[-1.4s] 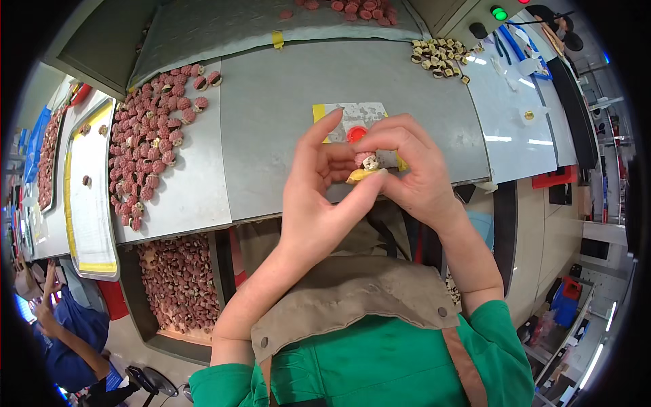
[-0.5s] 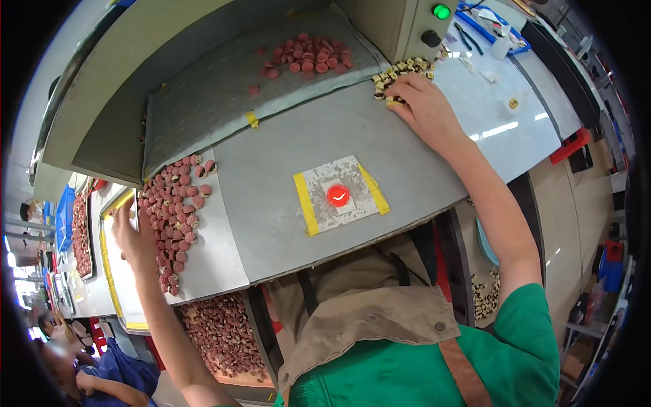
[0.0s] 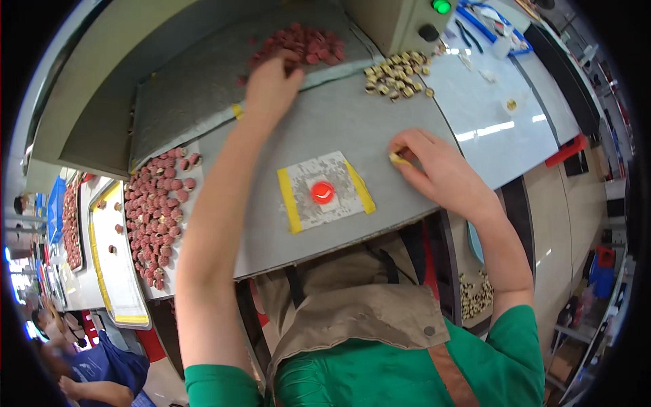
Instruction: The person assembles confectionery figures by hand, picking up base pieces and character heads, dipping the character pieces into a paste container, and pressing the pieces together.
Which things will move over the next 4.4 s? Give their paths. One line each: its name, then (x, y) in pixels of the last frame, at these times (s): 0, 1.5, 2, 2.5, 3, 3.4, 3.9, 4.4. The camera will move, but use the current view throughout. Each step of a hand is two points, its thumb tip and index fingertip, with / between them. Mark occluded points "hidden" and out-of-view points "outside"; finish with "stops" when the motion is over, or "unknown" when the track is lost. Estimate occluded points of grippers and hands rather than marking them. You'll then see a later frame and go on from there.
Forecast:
pink cap piece: hidden (269, 206) (265, 212) (279, 222) (295, 217) (195, 259) (120, 292) (120, 292)
cream and brown character head: (395, 157) (290, 211) (263, 212) (284, 224) (299, 220) (198, 262) (121, 293) (121, 293)
cream and brown character head: hidden hidden hidden hidden hidden hidden (375, 134) (385, 147)
left hand: (302, 68)/(296, 58) (262, 210)/(274, 183) (265, 210)/(282, 187) (287, 218)/(279, 185) (317, 221)/(293, 185) (129, 222)/(124, 215) (231, 95)/(226, 84) (280, 148)/(283, 132)
right hand: (404, 165)/(396, 152) (333, 202)/(317, 192) (302, 205)/(289, 188) (304, 221)/(293, 199) (317, 217)/(305, 207) (390, 108)/(385, 88) (383, 142)/(376, 128) (396, 158)/(388, 137)

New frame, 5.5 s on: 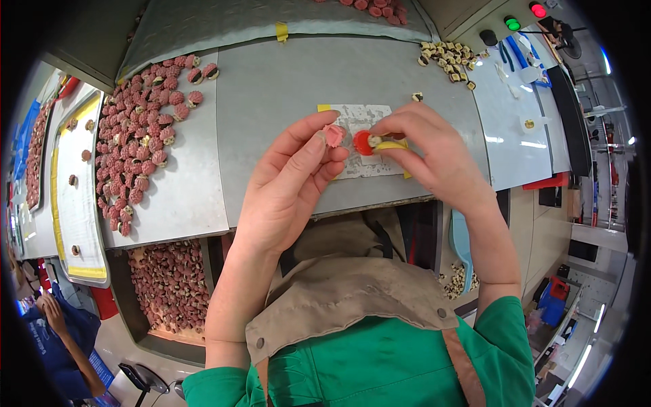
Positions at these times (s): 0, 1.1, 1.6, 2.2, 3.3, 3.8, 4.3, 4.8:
pink cap piece: (333, 135) (344, 135) (366, 164) (160, 151) (89, 141) stops
cream and brown character head: (374, 141) (354, 136) (373, 167) hidden (89, 144) stops
cream and brown character head: (417, 97) (417, 97) (417, 97) hidden (420, 114) (414, 122) (370, 145) (370, 140)
left hand: (314, 139)/(328, 114) (333, 149)/(337, 123) (375, 178)/(339, 113) (179, 129)/(173, 107) (308, 9)/outside (332, 129)/(344, 110) (323, 136)/(337, 114) (321, 141)/(336, 121)
right hand: (391, 148)/(383, 130) (358, 157)/(357, 131) (359, 175)/(360, 150) (413, 132)/(412, 103) (433, 124)/(431, 103) (426, 132)/(422, 116) (388, 153)/(380, 136) (386, 149)/(380, 134)

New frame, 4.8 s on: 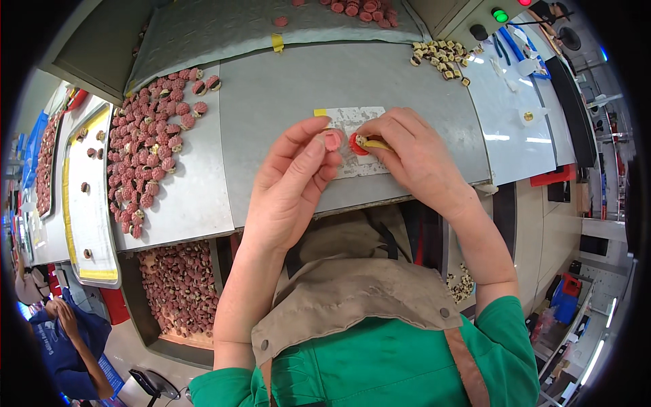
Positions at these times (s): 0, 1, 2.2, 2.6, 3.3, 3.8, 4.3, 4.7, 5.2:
pink cap piece: (332, 139) (352, 155) hidden (99, 170) stops
cream and brown character head: (361, 140) (358, 157) hidden (100, 172) stops
pink cap piece: hidden hidden hidden hidden hidden (353, 132) (333, 138) (325, 139) (328, 142)
cream and brown character head: hidden hidden hidden hidden (431, 104) (424, 112) (409, 114) (351, 146) (353, 146)
left hand: (311, 143)/(325, 123) (345, 156)/(331, 118) (135, 110)/(131, 94) (343, 15)/outside (344, 8)/outside (328, 129)/(347, 112) (319, 142)/(331, 116) stops
right hand: (378, 148)/(370, 134) (357, 171)/(354, 139) (477, 53)/(475, 49) (459, 56)/(456, 46) (428, 114)/(433, 103) (433, 119)/(427, 105) (422, 121)/(417, 109) (373, 151)/(359, 134) (372, 147)/(361, 133)

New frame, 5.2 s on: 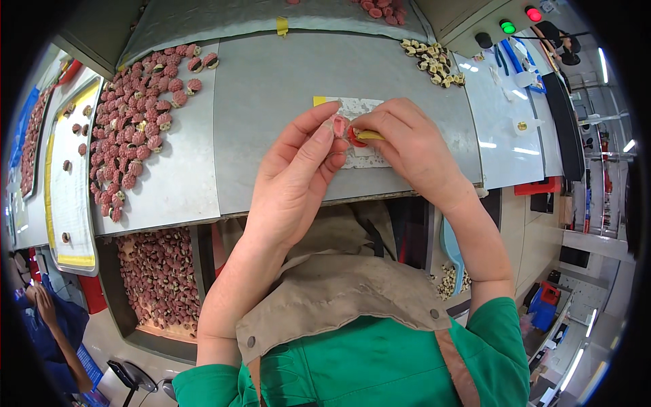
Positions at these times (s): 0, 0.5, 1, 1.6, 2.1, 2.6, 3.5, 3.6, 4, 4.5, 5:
pink cap piece: (339, 125) (354, 127) (375, 149) (329, 138) (143, 151) (70, 171) stops
cream and brown character head: (358, 134) (362, 126) (381, 150) (337, 143) (147, 154) (72, 173) stops
pink cap piece: hidden hidden hidden hidden hidden hidden (334, 126) (334, 127) (336, 128) (341, 129) (350, 134)
cream and brown character head: hidden hidden hidden hidden hidden (446, 123) (373, 133) (365, 132) (364, 132) (352, 128) (351, 138)
left hand: (322, 128)/(333, 105) (338, 130)/(349, 115) (371, 147)/(352, 105) (318, 141)/(299, 97) (95, 94)/(84, 81) (384, 15)/(375, 6) (322, 125)/(333, 104) (320, 127)/(331, 105) (319, 128)/(332, 105) (322, 127)/(340, 112) (337, 136)/(342, 116)
right hand: (373, 139)/(364, 123) (375, 133)/(368, 115) (372, 165)/(377, 131) (389, 148)/(393, 124) (449, 87)/(451, 77) (444, 135)/(441, 121) (390, 140)/(383, 123) (379, 141)/(374, 123) (379, 141)/(371, 123) (372, 137)/(367, 115) (361, 148)/(368, 126)

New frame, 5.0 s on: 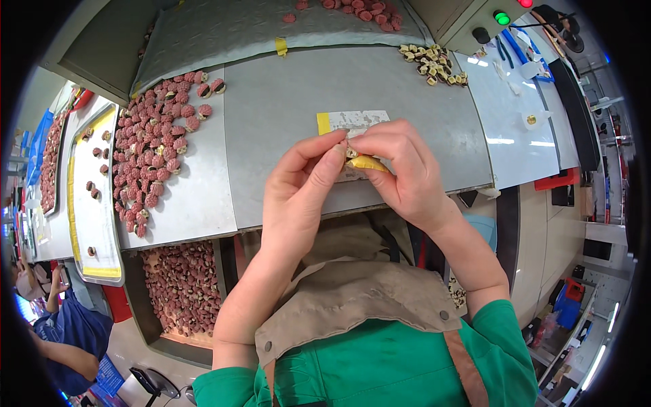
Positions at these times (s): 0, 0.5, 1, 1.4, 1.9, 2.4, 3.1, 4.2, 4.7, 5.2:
pink cap piece: (345, 151) (349, 150) (355, 162) (352, 167) (94, 164) stops
cream and brown character head: (351, 153) (355, 151) (360, 169) (355, 172) (198, 162) (95, 166) stops
cream and brown character head: hidden hidden hidden hidden hidden (424, 116) (424, 124) (364, 147) (367, 141) (353, 148)
left hand: (332, 154)/(337, 134) (341, 153)/(350, 135) (367, 175)/(341, 125) (365, 178)/(344, 131) (98, 169)/(87, 166) (363, 21)/(360, 8) (356, 25)/(344, 12) (311, 143)/(328, 122) (318, 150)/(331, 129) (336, 156)/(341, 135)
right hand: (356, 164)/(360, 143) (359, 174)/(367, 146) (362, 177)/(360, 152) (360, 174)/(360, 154) (434, 70)/(433, 58) (417, 129)/(428, 115) (430, 131)/(424, 116) (380, 154)/(368, 139) (381, 152)/(374, 136) (359, 163)/(356, 140)

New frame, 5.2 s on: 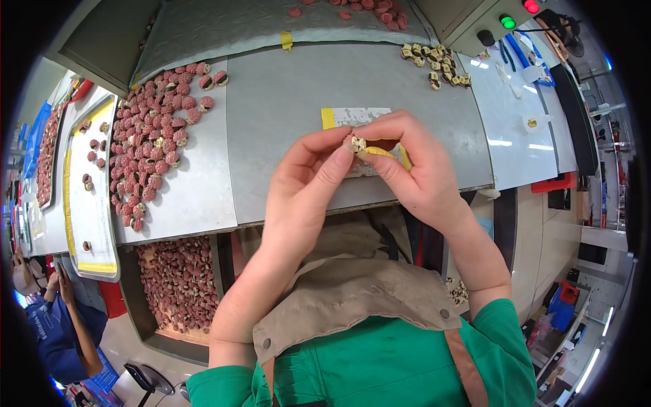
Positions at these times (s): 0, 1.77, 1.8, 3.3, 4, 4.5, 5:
pink cap piece: (350, 142) (80, 215) stops
cream and brown character head: (358, 144) (82, 217) stops
pink cap piece: hidden hidden hidden (344, 130) (350, 133) (361, 136) (376, 154)
cream and brown character head: hidden (430, 111) (428, 113) (365, 144) (379, 132) (368, 138) (381, 158)
left hand: (344, 151)/(349, 130) (248, 26)/(244, 13) (275, 16)/(271, 3) (329, 134)/(339, 111) (333, 133)/(346, 116) (355, 145)/(355, 123) (385, 162)/(356, 113)
right hand: (366, 159)/(364, 135) (435, 115)/(441, 104) (431, 119)/(438, 107) (378, 150)/(371, 136) (390, 143)/(381, 125) (377, 156)/(373, 131) (378, 164)/(381, 148)

